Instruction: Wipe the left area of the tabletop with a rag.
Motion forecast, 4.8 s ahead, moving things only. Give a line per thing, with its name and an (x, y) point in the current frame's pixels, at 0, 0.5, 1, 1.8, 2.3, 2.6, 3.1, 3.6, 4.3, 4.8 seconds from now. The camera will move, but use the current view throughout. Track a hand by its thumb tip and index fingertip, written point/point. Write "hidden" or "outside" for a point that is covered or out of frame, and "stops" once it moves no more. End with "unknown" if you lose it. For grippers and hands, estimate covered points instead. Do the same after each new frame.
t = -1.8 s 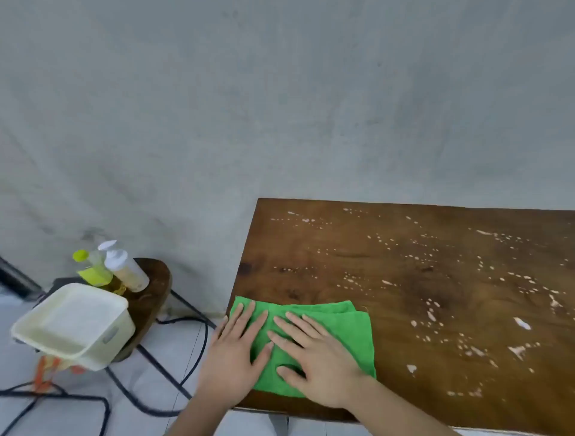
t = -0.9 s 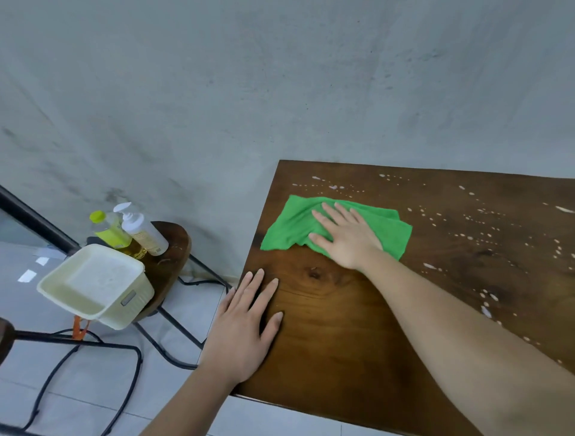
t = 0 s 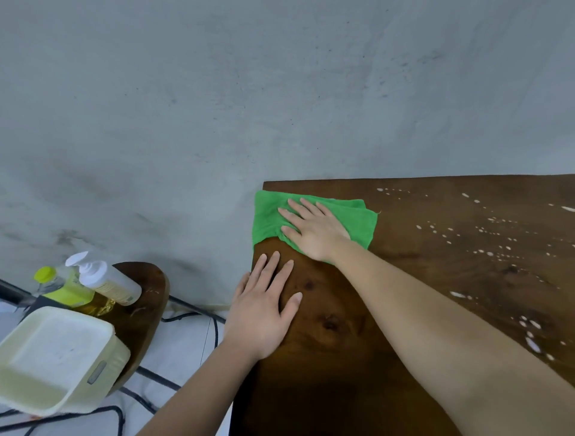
green rag: (314, 221) (373, 204) (408, 234) (514, 374) outside (481, 380) (507, 355) (523, 238) (504, 205) (456, 203)
left hand: (299, 287)/(291, 255) (301, 281)/(292, 249) (303, 282)/(292, 250) (342, 316)/(328, 269) (360, 328)/(350, 277) (363, 326)/(352, 279) (396, 318)/(385, 274) (436, 273)/(418, 240) (443, 262)/(424, 232) (443, 261)/(424, 231)
right hand: (283, 224)/(281, 205) (345, 199)/(352, 182) (369, 227)/(390, 208) (483, 374)/(494, 329) (525, 348)/(558, 325) (423, 362)/(447, 322) (479, 359)/(478, 312) (501, 235)/(499, 213) (468, 193)/(482, 179) (445, 204)/(439, 184)

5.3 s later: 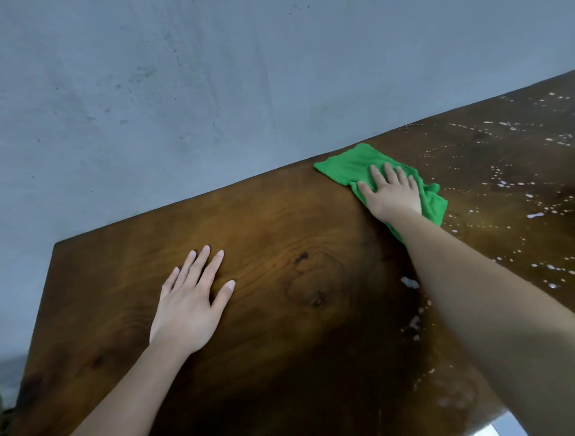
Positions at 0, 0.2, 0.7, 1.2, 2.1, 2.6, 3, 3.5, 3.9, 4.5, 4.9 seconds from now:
green rag: (385, 184) (404, 198) (327, 271) (418, 302) (426, 327) (549, 246) outside (453, 254) (432, 199) (534, 201) (420, 207)
left hand: (229, 278)/(220, 247) (230, 278)/(219, 246) (229, 279)/(218, 247) (237, 288)/(230, 253) (328, 291)/(318, 254) (390, 256)/(367, 226) (395, 250)/(371, 222) (394, 250)/(367, 223) (393, 248)/(365, 220) (392, 245)/(366, 217) (393, 230)/(365, 205)
right hand: (359, 181)/(375, 165) (376, 195)/(397, 179) (283, 273)/(302, 241) (401, 306)/(406, 270) (397, 338)/(403, 292) (519, 242)/(516, 216) (549, 211)/(547, 191) (412, 261)/(399, 231) (420, 199)/(408, 180) (488, 199)/(483, 179) (389, 212)/(377, 191)

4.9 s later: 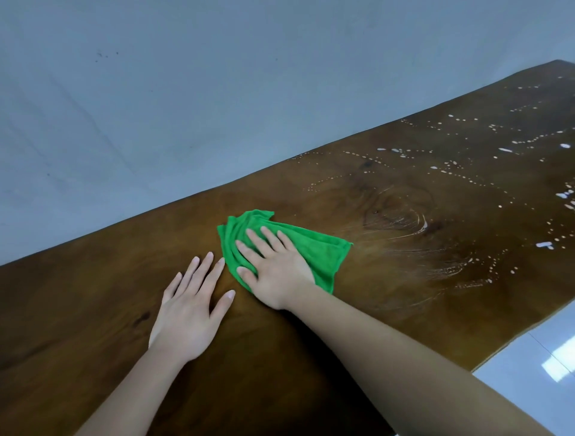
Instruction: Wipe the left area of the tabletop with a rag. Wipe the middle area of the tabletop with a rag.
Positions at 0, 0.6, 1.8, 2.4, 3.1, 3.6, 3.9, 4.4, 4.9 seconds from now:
green rag: (281, 253) (337, 167) (377, 206) (487, 270) (446, 273) (540, 213) (556, 187) (494, 207) (420, 197)
left hand: (230, 288)/(222, 254) (244, 240)/(236, 215) (276, 248)/(263, 221) (321, 268)/(307, 236) (350, 270)/(341, 236) (386, 249)/(368, 221) (393, 239)/(372, 213) (387, 237)/(373, 212) (387, 236)/(372, 211)
right hand: (239, 264)/(239, 236) (317, 166)/(322, 153) (363, 209)/(366, 191) (434, 265)/(450, 240) (425, 278)/(427, 246) (513, 206)/(515, 188) (530, 181)/(531, 166) (458, 209)/(450, 187) (403, 200)/(391, 182)

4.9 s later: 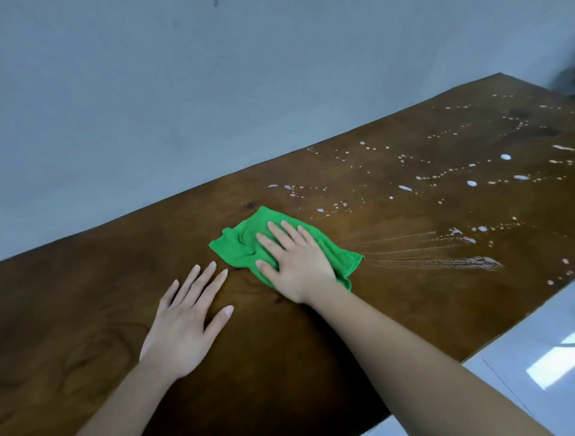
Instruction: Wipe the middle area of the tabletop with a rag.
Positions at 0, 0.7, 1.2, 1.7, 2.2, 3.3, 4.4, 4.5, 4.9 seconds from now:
green rag: (286, 250) (366, 221) (250, 226) (312, 169) (275, 194) (332, 156) (424, 173) (409, 185) (398, 233)
left hand: (227, 304)/(225, 268) (226, 301)/(222, 265) (223, 289)/(216, 255) (217, 266)/(212, 235) (218, 262)/(214, 232) (256, 237)/(249, 212) (319, 215)/(302, 194) stops
right hand: (256, 258)/(259, 230) (318, 224)/(330, 200) (216, 237)/(214, 217) (293, 169)/(299, 155) (234, 202)/(239, 184) (317, 156)/(323, 144) (384, 169)/(388, 155) (368, 182)/(371, 165) (378, 245)/(368, 220)

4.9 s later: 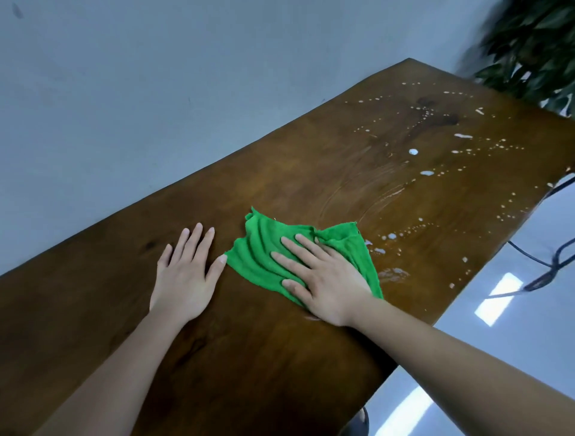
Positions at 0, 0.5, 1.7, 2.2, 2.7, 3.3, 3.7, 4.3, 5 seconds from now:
green rag: (305, 259) (404, 210) (408, 249) (478, 177) (477, 164) (375, 187) (417, 130) (387, 184) (366, 108)
left hand: (221, 252)/(209, 227) (225, 259)/(215, 231) (276, 259)/(265, 228) (327, 229)/(308, 205) (334, 221)/(312, 199) (334, 218)/(312, 197) (331, 220)/(314, 196) (335, 217)/(314, 194) (339, 166)/(317, 152)
right hand: (284, 279)/(276, 248) (383, 210)/(392, 190) (400, 250)/(396, 225) (464, 172)/(458, 157) (446, 165)/(440, 149) (349, 195)/(335, 178) (405, 128)/(398, 117) (349, 190)/(342, 171) (360, 108)/(352, 100)

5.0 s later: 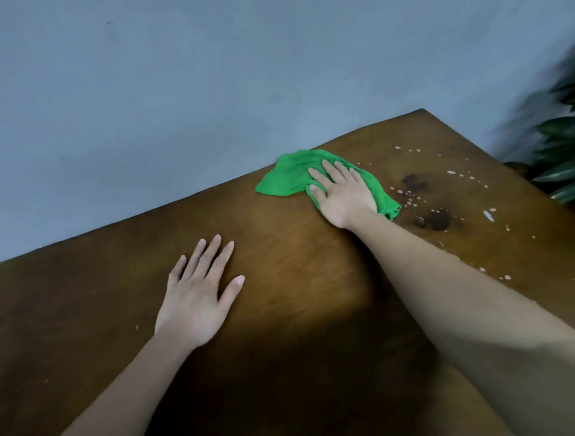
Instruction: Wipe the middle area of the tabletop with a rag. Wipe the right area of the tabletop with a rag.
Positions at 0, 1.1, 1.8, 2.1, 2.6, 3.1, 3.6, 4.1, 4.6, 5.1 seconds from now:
green rag: (325, 180) (322, 195) (433, 175) (393, 234) (384, 306) (467, 292) (346, 420) (437, 353) (386, 411) outside
left hand: (239, 272)/(229, 238) (262, 240)/(248, 212) (261, 240)/(246, 213) (261, 242)/(246, 214) (268, 284)/(261, 245) (272, 307)/(267, 262) (274, 309)/(270, 265) (292, 302)/(280, 259) (297, 301)/(283, 259) (295, 303)/(285, 262)
right hand: (313, 182)/(312, 164) (305, 209)/(295, 189) (396, 177)/(406, 159) (339, 236)/(349, 207) (367, 321)/(363, 279) (422, 290)/(439, 258) outside/(285, 378) (420, 365)/(416, 314) unknown

